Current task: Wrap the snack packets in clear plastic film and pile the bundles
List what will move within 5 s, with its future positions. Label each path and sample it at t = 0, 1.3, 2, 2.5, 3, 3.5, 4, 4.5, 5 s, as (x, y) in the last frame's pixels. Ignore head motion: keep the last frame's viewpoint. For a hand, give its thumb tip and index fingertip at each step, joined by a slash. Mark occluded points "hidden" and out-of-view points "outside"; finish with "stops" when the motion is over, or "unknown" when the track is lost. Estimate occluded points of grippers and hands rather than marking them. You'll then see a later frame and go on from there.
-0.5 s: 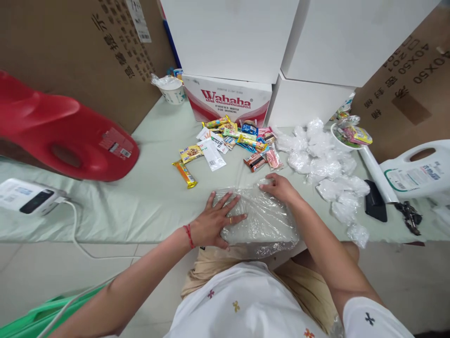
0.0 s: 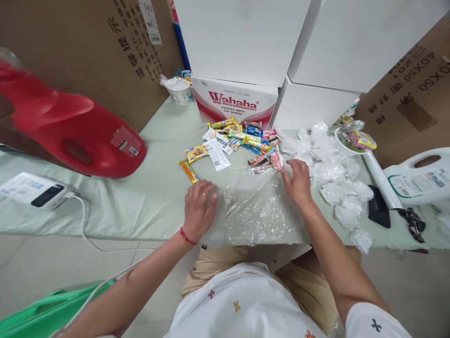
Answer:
clear plastic film sheet: (259, 207) (252, 214) (252, 214) (252, 214) (252, 214) (252, 214) (254, 196) (252, 194) (256, 194)
pink and brown snack packets: (268, 161) (264, 160) (261, 163) (246, 206) (248, 203) (251, 205) stops
left hand: (218, 196)/(221, 187) (236, 217)/(239, 197) (237, 216)/(238, 196) (237, 215)/(238, 195) (237, 214)/(237, 196) (221, 261)/(227, 249) (215, 218)/(216, 221) (225, 201)/(230, 194) (244, 208)/(250, 203)
right hand: (282, 172)/(282, 165) (274, 162)/(278, 161) (265, 168)/(259, 160) (252, 214)/(247, 202) (245, 213)/(245, 198) (276, 246)/(272, 217) (292, 217)/(286, 218) (285, 196)/(285, 192) (249, 179)/(249, 176)

